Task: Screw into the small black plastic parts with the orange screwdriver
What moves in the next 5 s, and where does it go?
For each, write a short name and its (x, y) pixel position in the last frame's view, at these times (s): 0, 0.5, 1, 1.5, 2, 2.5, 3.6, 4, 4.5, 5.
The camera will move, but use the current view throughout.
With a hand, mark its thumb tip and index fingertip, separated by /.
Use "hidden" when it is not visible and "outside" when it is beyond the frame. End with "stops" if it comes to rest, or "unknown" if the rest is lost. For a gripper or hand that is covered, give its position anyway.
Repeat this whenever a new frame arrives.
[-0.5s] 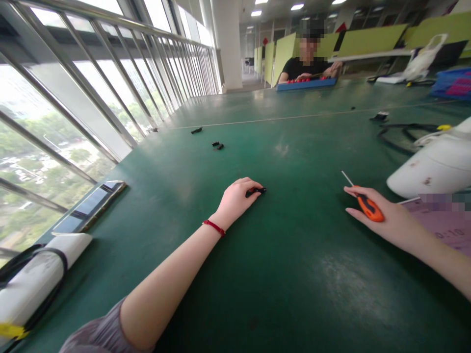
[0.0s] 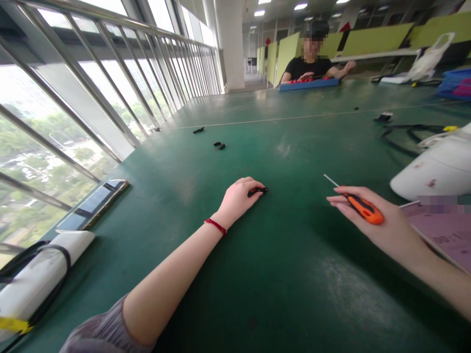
orange and black screwdriver: (355, 202) (323, 204) (310, 213) stops
right hand: (337, 208)/(335, 193) (305, 201)/(306, 195) (296, 213)/(296, 212) (294, 214)/(294, 211) (295, 213)/(295, 211) (294, 216)/(292, 212) (294, 217)/(291, 213) (294, 217)/(289, 211) (293, 218)/(294, 200) (294, 216)/(293, 206)

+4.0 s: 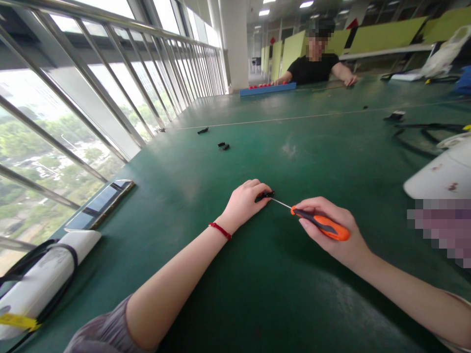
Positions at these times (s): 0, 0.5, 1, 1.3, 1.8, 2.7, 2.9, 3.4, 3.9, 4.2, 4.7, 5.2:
orange and black screwdriver: (315, 220) (314, 220) (316, 218) (316, 219) (314, 220) (312, 222) (312, 220) (315, 219) (316, 212) (315, 221) (315, 220) (315, 209)
right hand: (302, 221)/(297, 215) (301, 222)/(302, 203) (302, 220)/(301, 209) (303, 218)/(304, 203) (301, 222)/(301, 205) (297, 224)/(296, 209) (300, 223)/(298, 213) (303, 220)/(304, 212) (307, 218)/(311, 203) (304, 221)/(304, 215) (304, 220)/(304, 211) (309, 218)/(316, 198)

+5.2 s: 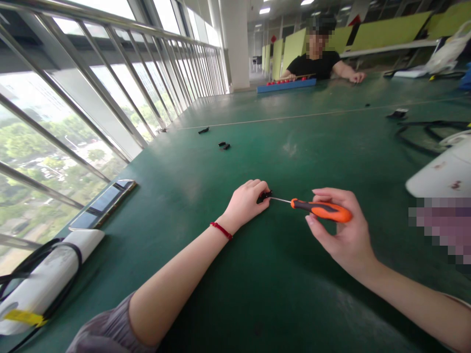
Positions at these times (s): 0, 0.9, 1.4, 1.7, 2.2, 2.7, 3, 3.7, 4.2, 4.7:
orange and black screwdriver: (315, 208) (316, 218) (314, 221) (315, 218) (323, 210) (320, 213) (319, 213) (320, 204) (317, 212) (319, 213)
right hand: (309, 217)/(316, 197) (308, 217)/(312, 198) (304, 221)/(304, 207) (304, 219)/(304, 202) (313, 209)/(309, 207) (309, 212)/(305, 211) (308, 213)/(305, 211) (310, 210)/(319, 194) (307, 212)/(315, 190) (308, 211)/(306, 203)

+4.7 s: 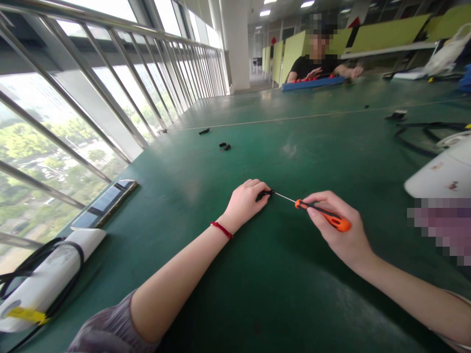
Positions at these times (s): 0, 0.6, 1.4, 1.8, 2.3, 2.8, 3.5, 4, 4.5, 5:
orange and black screwdriver: (318, 213) (314, 210) (310, 211) (319, 206) (306, 204) (305, 207) (309, 199) stops
small black plastic part: (264, 193) (263, 190) (265, 190) (266, 187) (290, 210) (290, 209) (281, 201) (267, 194) (224, 170) (142, 190)
left hand: (267, 196)/(270, 194) (263, 191)/(265, 190) (263, 190)/(263, 191) (265, 188)/(266, 188) (289, 213)/(289, 211) (287, 212)/(286, 210) (277, 203)/(277, 201) (266, 197)/(266, 197) (224, 176)/(223, 177) (145, 190)/(138, 191)
right hand: (307, 211)/(306, 203) (304, 209)/(300, 209) (301, 212)/(297, 211) (311, 204)/(305, 203) (296, 215)/(293, 206) (297, 213)/(292, 209) (299, 208)/(295, 201) stops

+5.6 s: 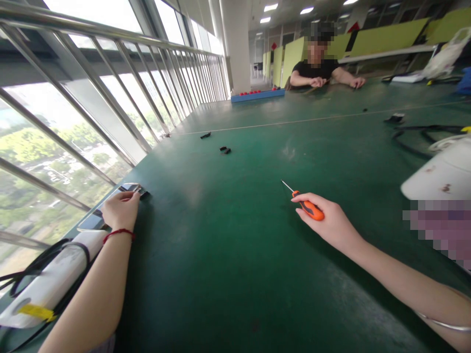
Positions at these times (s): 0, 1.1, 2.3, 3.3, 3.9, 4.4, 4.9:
orange and black screwdriver: (305, 203) (304, 203) (300, 205) (292, 221) (286, 226) (278, 230) (281, 230)
small black plastic part: (145, 194) (145, 193) (244, 204) (274, 228) (268, 234) (262, 239) (263, 239)
left hand: (140, 195)/(135, 194) (142, 196)/(137, 196) (241, 206)/(242, 203) (277, 232)/(277, 230) (267, 239)/(269, 236) (262, 243)/(263, 240) (263, 243)/(264, 241)
right hand: (298, 211)/(293, 205) (298, 212)/(292, 206) (294, 217)/(288, 211) (286, 235)/(284, 229) (282, 241)/(278, 235) (276, 245)/(270, 237) (276, 243)/(271, 236)

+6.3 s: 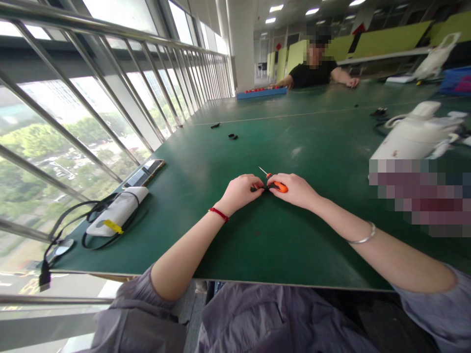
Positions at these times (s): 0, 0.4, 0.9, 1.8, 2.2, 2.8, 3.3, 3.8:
orange and black screwdriver: (274, 181) (289, 144) (280, 154) stops
right hand: (272, 190)/(267, 187) (283, 140)/(290, 142) (276, 141)/(283, 150) (275, 143)/(282, 153) (275, 143)/(280, 153) (275, 144)/(280, 154) (273, 148)/(276, 144) (277, 150)/(273, 147)

